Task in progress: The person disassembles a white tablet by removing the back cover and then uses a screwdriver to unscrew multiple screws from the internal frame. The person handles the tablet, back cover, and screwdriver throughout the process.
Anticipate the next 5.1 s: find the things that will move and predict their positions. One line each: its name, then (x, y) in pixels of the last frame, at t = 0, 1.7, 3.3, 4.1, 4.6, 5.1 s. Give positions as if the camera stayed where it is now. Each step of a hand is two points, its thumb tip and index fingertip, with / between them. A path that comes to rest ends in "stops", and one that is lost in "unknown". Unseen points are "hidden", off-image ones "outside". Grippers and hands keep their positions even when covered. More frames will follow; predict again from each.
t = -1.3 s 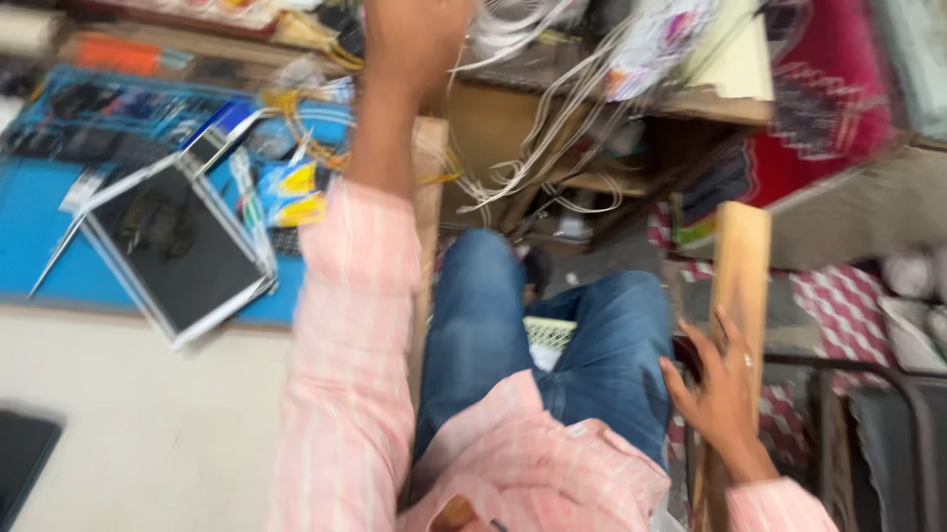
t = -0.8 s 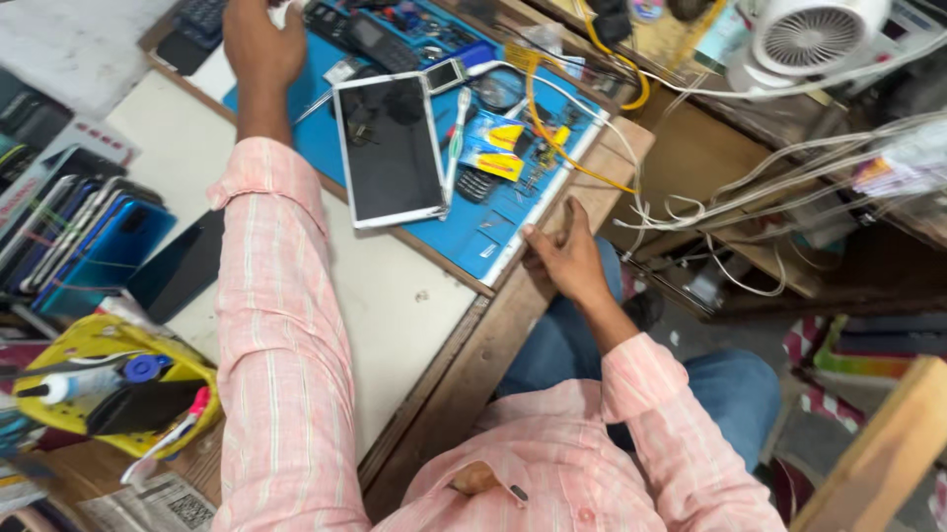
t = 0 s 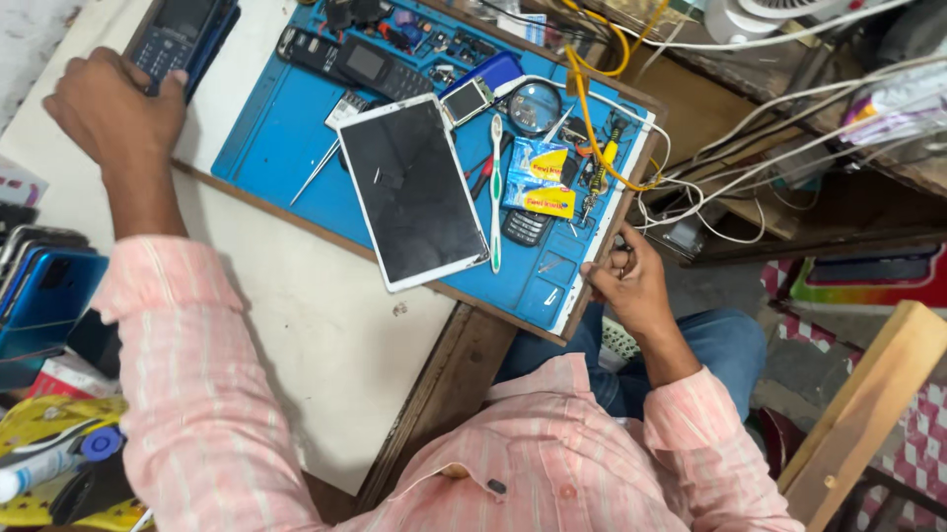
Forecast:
wooden tray with blue mat: (392, 148) (391, 137) (392, 137) (318, 174) stops
small white phone without casing: (463, 102) (463, 102) (463, 102) (400, 114) (403, 108) (444, 120)
white charging cable: (570, 89) (570, 89) (570, 89) (458, 92) (450, 80) (524, 111)
left hand: (190, 81)/(156, 77) outside (304, 14)/outside (420, 143)/(406, 90) (412, 145)/(402, 88) (461, 129)/(466, 122)
right hand: (585, 265)/(599, 220) (578, 264)/(600, 217) (597, 204)/(630, 168) (484, 102)/(472, 85) (455, 91)/(447, 78) (516, 125)/(517, 115)

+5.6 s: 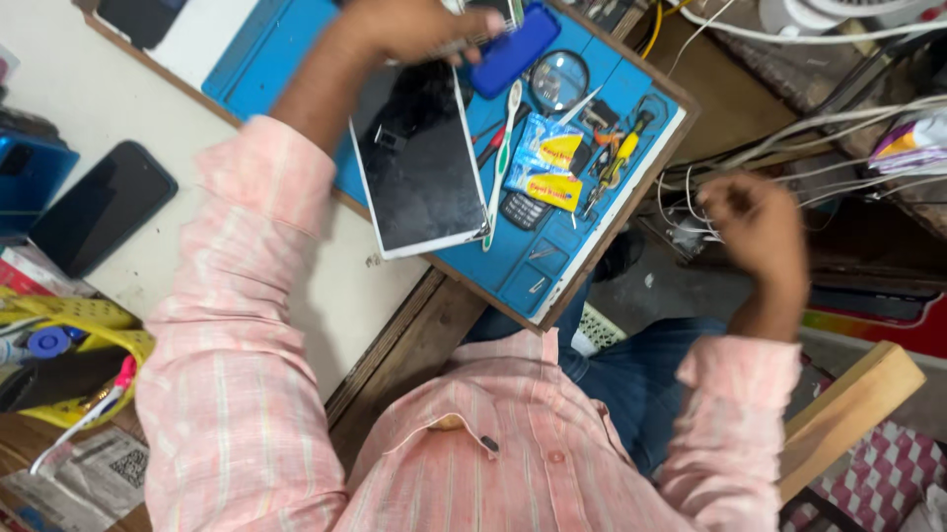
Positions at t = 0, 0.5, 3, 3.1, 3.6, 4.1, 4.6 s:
wooden tray with blue mat: (400, 103) (400, 103) (555, 186) (585, 206) (628, 238) (610, 237) (613, 244)
small white phone without casing: (485, 21) (465, 42) (500, 202) stops
white charging cable: (698, 199) (633, 269) hidden hidden hidden hidden hidden
left hand: (494, 26)/(493, 34) (482, 78)/(461, 22) (291, 58)/(292, 48) (308, 65)/(316, 58) (374, 85)/(365, 95) (424, 129)/(370, 119) (435, 136)/(381, 120)
right hand: (714, 197)/(709, 198) (633, 263)/(631, 260) (741, 354)/(757, 315) (763, 363)/(775, 322) (812, 396)/(808, 368) (829, 416)/(834, 382) (813, 411)/(783, 386)

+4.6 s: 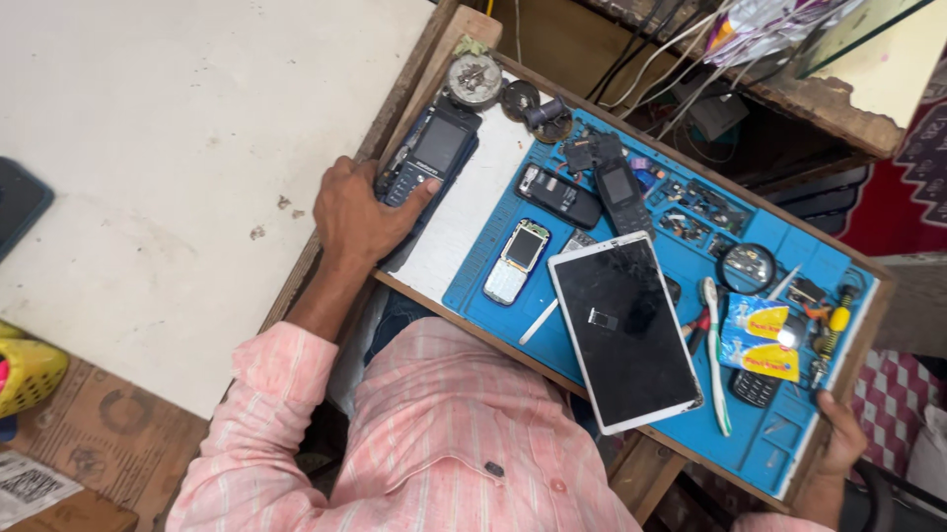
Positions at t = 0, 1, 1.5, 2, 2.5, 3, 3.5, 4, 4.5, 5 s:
white tablet: (624, 331) (624, 331) (701, 345) (685, 250) (688, 241) (744, 287) (738, 288) (875, 348) (710, 312) (716, 250)
wooden tray with blue mat: (629, 273) (607, 238) (663, 268) stops
blue and yellow glue packets: (761, 338) (761, 338) (830, 331) (858, 339) (828, 345) stops
white and green toothbrush: (715, 355) (715, 355) (784, 326) (791, 340) (799, 355) (808, 373) stops
small worn red screwdriver: hidden hidden hidden (715, 357) (754, 351) (791, 350) stops
left hand: (437, 188)/(378, 177) (569, 322)/(641, 255) (608, 341)/(731, 325) (587, 290)/(664, 211) (643, 258)/(672, 221) (706, 337)/(700, 270) (709, 346)/(695, 246) (735, 426)/(789, 253) (646, 259)/(705, 289) (705, 326)/(658, 170)
right hand: (824, 396)/(791, 375) (850, 391)/(828, 360) (745, 366)/(784, 361) (783, 366)/(809, 380) (739, 373)/(759, 353) (633, 383)/(732, 316) (690, 416)/(737, 317) (875, 393)/(897, 359) (685, 377)/(715, 372) (711, 389)/(726, 327)

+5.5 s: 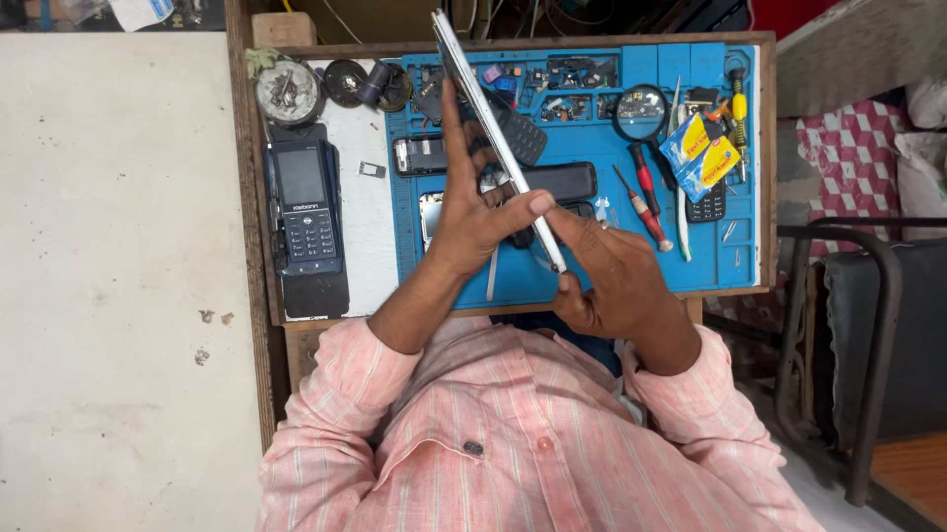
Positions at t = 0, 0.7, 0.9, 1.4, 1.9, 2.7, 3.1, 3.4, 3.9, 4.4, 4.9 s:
white tablet: (496, 140) (502, 121) (498, 121) (478, 123) (463, 133) (460, 130) (464, 143) (500, 160) (500, 170) (487, 168) (493, 167)
left hand: (546, 200)/(442, 84) (575, 181)/(402, 79) (572, 177)/(399, 82) (554, 194)/(380, 99) (544, 202)/(367, 97) (538, 204)/(381, 88) (516, 211)/(406, 73) (523, 228)/(448, 67) (495, 216)/(502, 85) (463, 198)/(534, 136) (446, 197)/(536, 132)
right hand: (561, 264)/(554, 203) (581, 238)/(573, 186) (583, 233)/(568, 181) (561, 237)/(549, 190) (550, 230)/(529, 182) (554, 216)/(532, 160) (536, 237)/(523, 153) (550, 75)/outside (530, 14)/outside (506, 3)/(535, 10) outside/(573, 23)

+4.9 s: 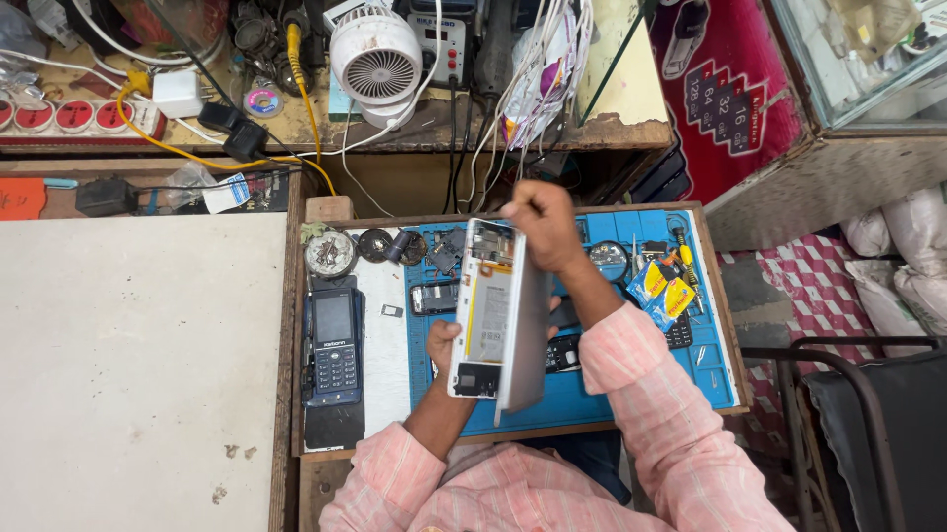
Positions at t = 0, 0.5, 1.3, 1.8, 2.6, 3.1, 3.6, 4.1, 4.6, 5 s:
white tablet: (488, 310) (492, 312) (495, 309) (410, 337) (314, 350) (324, 400) (402, 376) (409, 367) (414, 370) (417, 371)
grey tablet back cover: (527, 322) (635, 327) (579, 339) (559, 347) (560, 339) (429, 357) (396, 346) (355, 333) stops
blue and yellow glue packets: (661, 294) (661, 294) (661, 294) (661, 294) (661, 294) (661, 294) (661, 294) (676, 294) (689, 311) (674, 332)
black phone with open back: (562, 353) (562, 353) (562, 353) (562, 353) (562, 353) (562, 353) (547, 356) stops
left hand: (454, 334)/(517, 284) (442, 335)/(509, 274) (444, 344)/(499, 277) (370, 354)/(406, 317) (269, 386)/(292, 355) (300, 398)/(328, 349) (385, 368)/(419, 323) (415, 383)/(415, 310) (427, 419)/(417, 312) (422, 433)/(408, 320)
right hand: (509, 205)/(531, 217) (711, 242)/(689, 249) (626, 266)/(618, 253) (659, 311)/(656, 304) (535, 435)/(558, 346) (453, 424)/(406, 392) (561, 378)/(567, 340) (646, 345)/(665, 324) (711, 302)/(711, 293) (700, 282)/(698, 277)

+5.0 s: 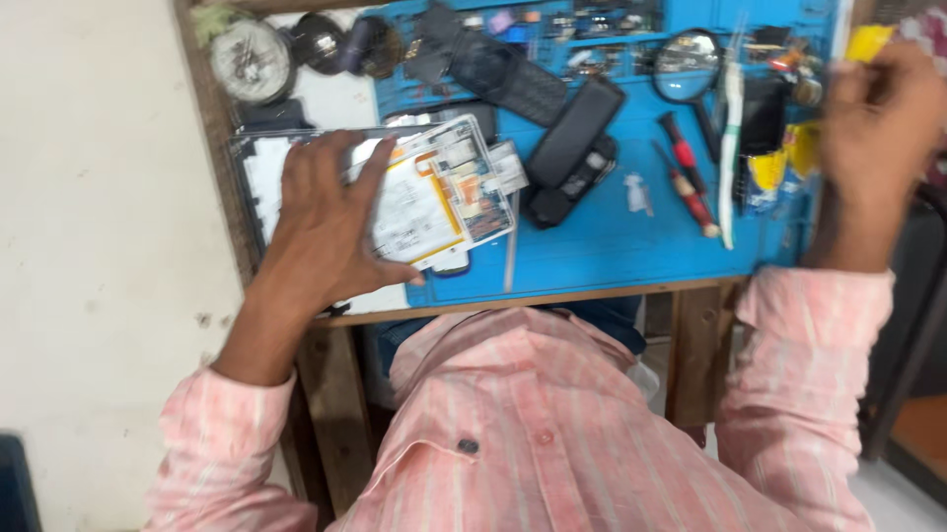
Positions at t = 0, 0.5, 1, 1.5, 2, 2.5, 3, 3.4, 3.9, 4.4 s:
white tablet: (402, 202) (396, 219) (252, 187) (348, 212) (404, 232) (422, 229) (400, 232) stops
grey tablet back cover: (281, 185) (281, 185) (348, 208) (399, 269) (406, 240) (412, 217) stops
yellow and black screwdriver: (870, 44) (643, 116) (424, 186) (487, 189) (554, 126) (483, 177) (534, 173) (646, 143) (672, 151) (453, 216)
black phone back cover: (574, 130) (574, 130) (574, 130) (619, 121) (602, 109) stops
left hand: (410, 284)/(381, 139) (391, 295)/(370, 155) (257, 280)/(173, 129) (348, 298)/(329, 163) (419, 297)/(398, 185) (434, 304)/(415, 187) (482, 243)/(472, 219) (512, 212)/(511, 206) (512, 141)/(521, 122) (458, 287)/(427, 186)

